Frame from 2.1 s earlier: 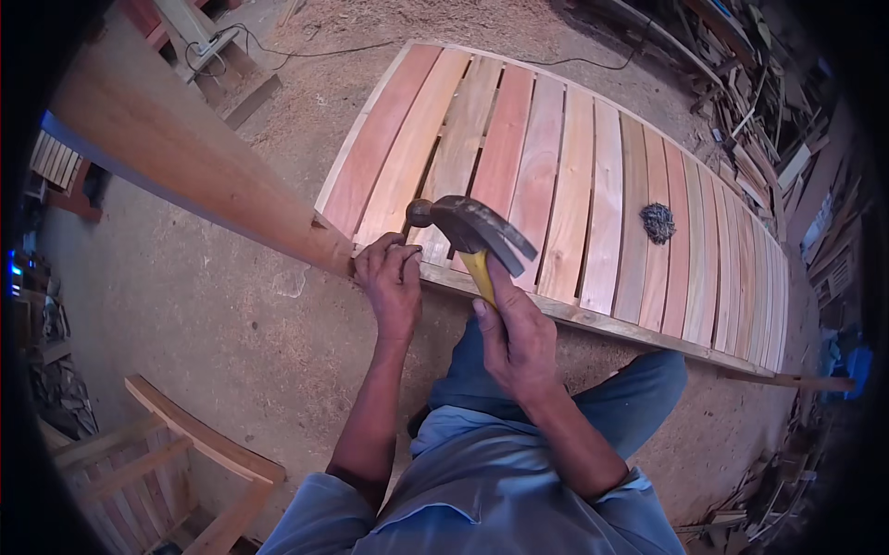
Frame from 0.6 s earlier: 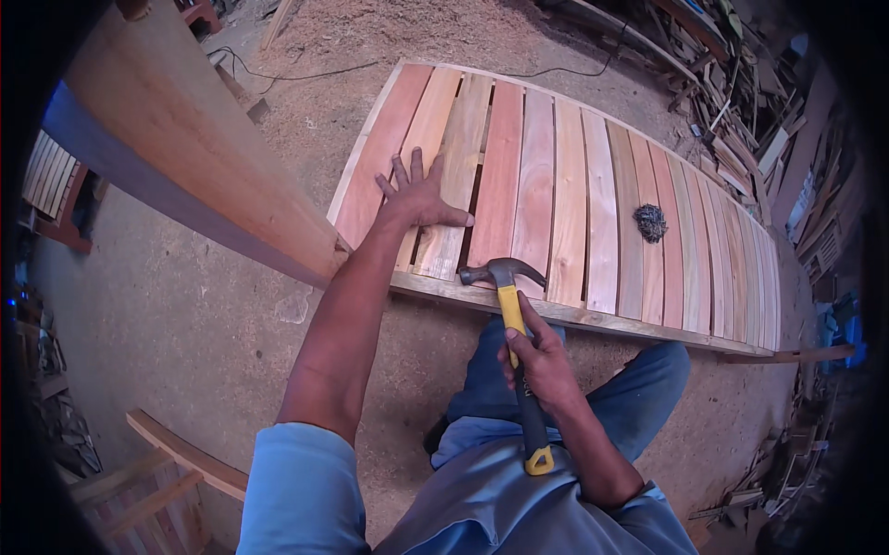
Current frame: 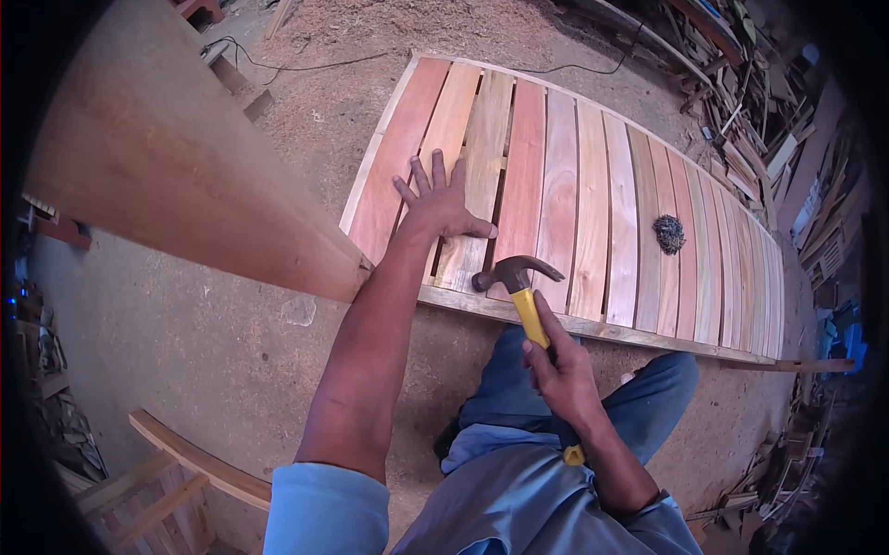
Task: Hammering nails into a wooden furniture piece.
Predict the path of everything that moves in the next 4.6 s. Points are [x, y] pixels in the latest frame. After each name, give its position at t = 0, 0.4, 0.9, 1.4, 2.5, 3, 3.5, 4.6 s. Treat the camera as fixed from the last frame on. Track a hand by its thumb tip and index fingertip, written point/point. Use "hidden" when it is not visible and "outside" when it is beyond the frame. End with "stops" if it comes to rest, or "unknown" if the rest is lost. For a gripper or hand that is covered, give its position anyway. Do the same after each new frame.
claw hammer with yellow and black handle: [529, 314] [512, 323] [548, 315] [532, 320] [509, 314] [500, 312] [503, 333] [648, 420]
right hand: [527, 347]/[539, 294] [519, 358]/[525, 307] [544, 340]/[556, 299] [530, 346]/[539, 306] [518, 352]/[508, 312] [507, 345]/[500, 304] [515, 370]/[520, 323] [638, 434]/[659, 409]

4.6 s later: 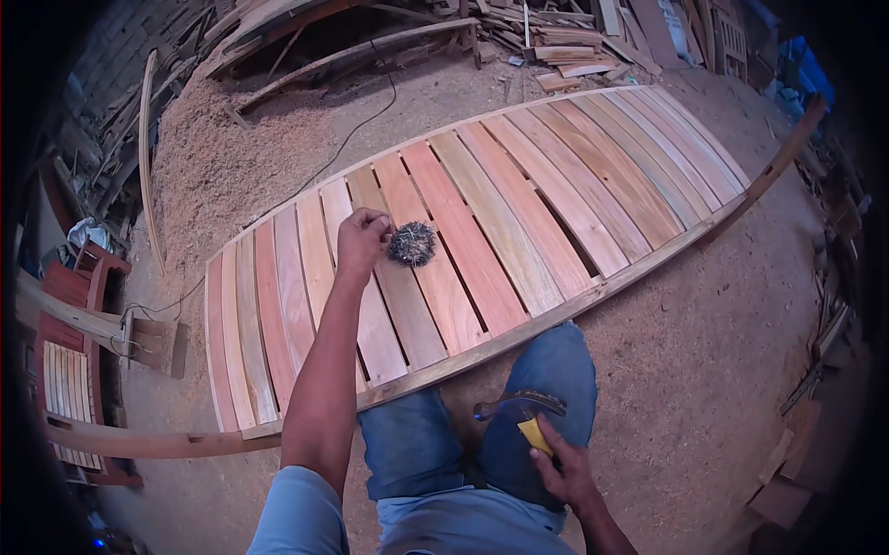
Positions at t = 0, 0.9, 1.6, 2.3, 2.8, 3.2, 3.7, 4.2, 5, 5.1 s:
claw hammer with yellow and black handle: [533, 433] [515, 430] [303, 411] [299, 412] [333, 412] [339, 415] stops
small metal nail: [388, 230] [304, 363] [298, 411] [302, 408] [303, 409] [300, 413] hidden hidden hidden hidden
left hand: [386, 218]/[388, 220] [305, 367]/[305, 355] [300, 413]/[299, 409] [305, 413]/[302, 408] [303, 415]/[300, 408] [300, 415]/[297, 410] [298, 343]/[278, 307] [304, 349]/[298, 313] stops
right hand: [531, 454]/[541, 414] [523, 455]/[522, 417] [327, 440]/[299, 404] [325, 439]/[294, 406] [349, 434]/[327, 395] [354, 440]/[336, 398] [355, 436]/[333, 396] [357, 433]/[346, 392] [345, 435]/[354, 392] [344, 438]/[351, 395]

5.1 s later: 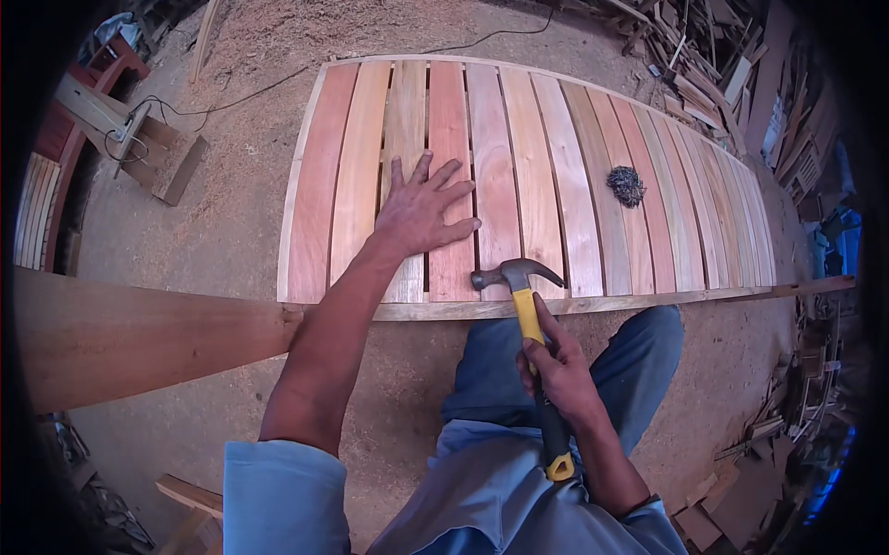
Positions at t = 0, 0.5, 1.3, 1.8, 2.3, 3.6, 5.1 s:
claw hammer with yellow and black handle: [528, 316] [533, 318] [530, 323] [527, 327] [530, 324] [601, 344] [644, 358]
left hand: [474, 227]/[465, 183] [471, 226]/[466, 183] [470, 227]/[465, 183] [469, 227]/[466, 183] [470, 227]/[466, 183] [442, 223]/[440, 188] [495, 223]/[492, 210]
right hand: [525, 345]/[536, 297] [529, 346]/[540, 299] [528, 352]/[538, 303] [524, 354]/[534, 306] [528, 352]/[538, 302] [599, 373]/[616, 333] [638, 380]/[654, 346]

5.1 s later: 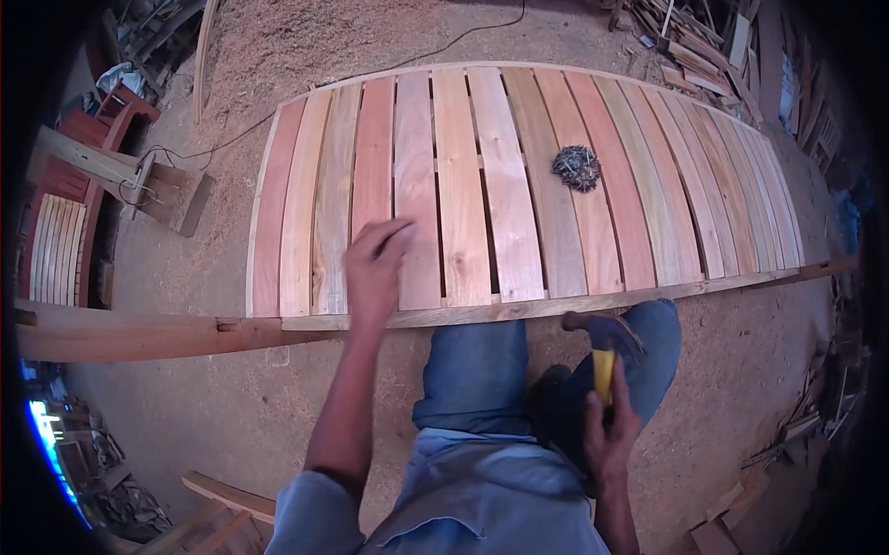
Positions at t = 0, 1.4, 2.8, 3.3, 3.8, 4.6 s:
claw hammer with yellow and black handle: [604, 370] [442, 333] [500, 335] [496, 338] [449, 325] [498, 341]
small metal nail: [411, 226] [416, 306] hidden hidden hidden hidden
left hand: [406, 233]/[407, 221] [417, 314]/[413, 308] [425, 254]/[398, 172] [425, 256]/[399, 173] [425, 255]/[399, 173] [413, 255]/[391, 176]
right hand: [595, 396]/[618, 355] [468, 371]/[456, 326] [494, 355]/[508, 315] [489, 365]/[505, 315] [466, 364]/[458, 329] [501, 373]/[508, 335]

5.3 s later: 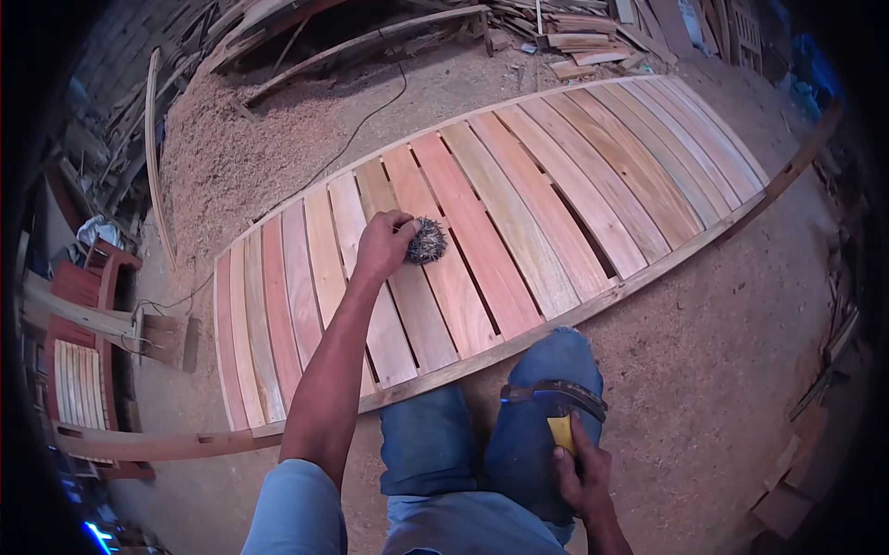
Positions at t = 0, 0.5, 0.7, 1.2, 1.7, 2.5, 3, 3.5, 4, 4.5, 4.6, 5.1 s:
claw hammer with yellow and black handle: [561, 432] [559, 433] [539, 447] [522, 435] [385, 412] [429, 413] [432, 409] [431, 407] [432, 410] [383, 416] [408, 448] [389, 414]
small metal nail: hidden [415, 205] [412, 218] [315, 300] [366, 395] hidden hidden hidden hidden hidden hidden hidden
left hand: [414, 227]/[409, 218] [410, 212]/[407, 209] [405, 218]/[405, 209] [312, 311]/[315, 301] [365, 398]/[362, 393] [358, 367]/[361, 350] [369, 350]/[373, 330] stops
right hand: [560, 451]/[574, 411] [553, 454]/[570, 415] [540, 469]/[550, 430] [520, 463]/[537, 417] [400, 447]/[388, 402] [430, 440]/[438, 398] [428, 433]/[444, 392] [425, 431]/[441, 393] [427, 430]/[444, 393] [397, 441]/[386, 393] [401, 461]/[388, 418] [417, 449]/[399, 414]

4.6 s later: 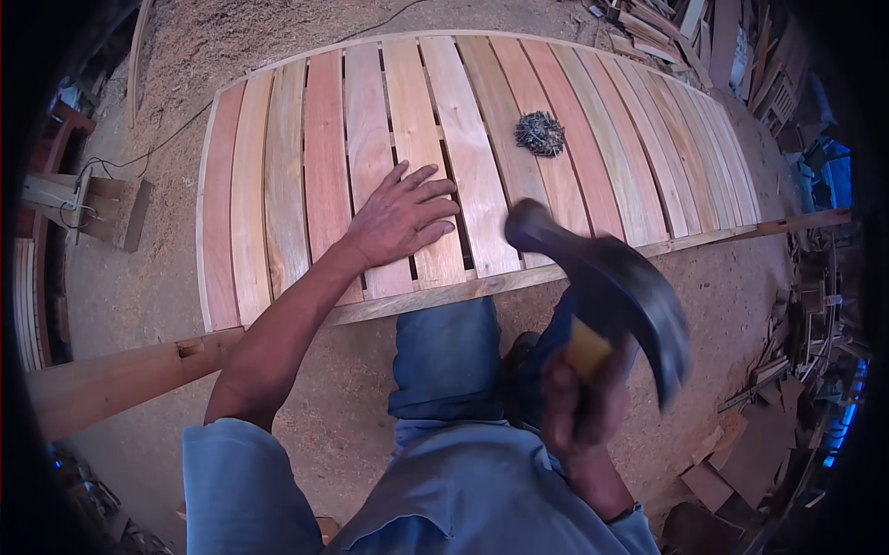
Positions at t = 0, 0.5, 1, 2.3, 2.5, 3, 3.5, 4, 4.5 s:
claw hammer with yellow and black handle: [589, 344] [470, 311] [480, 317] [560, 315] [562, 318] [569, 302] [556, 297] [574, 306] [572, 307]
small metal nail: hidden hidden hidden [509, 98] [467, 154] [486, 269] [487, 273] [486, 270] hidden
left hand: [447, 229]/[451, 210] [446, 228]/[452, 210] [443, 222]/[450, 204] [511, 95]/[511, 93] [462, 151]/[462, 142] [481, 275]/[484, 266] [485, 277]/[484, 269] [480, 271]/[485, 260] [507, 223]/[503, 212]
right hand: [551, 364]/[584, 308] [496, 356]/[487, 312] [485, 355]/[492, 312] [560, 346]/[573, 300] [561, 347]/[572, 303] [563, 340]/[586, 287] [554, 341]/[571, 289] [570, 336]/[591, 292] [567, 331]/[580, 292]

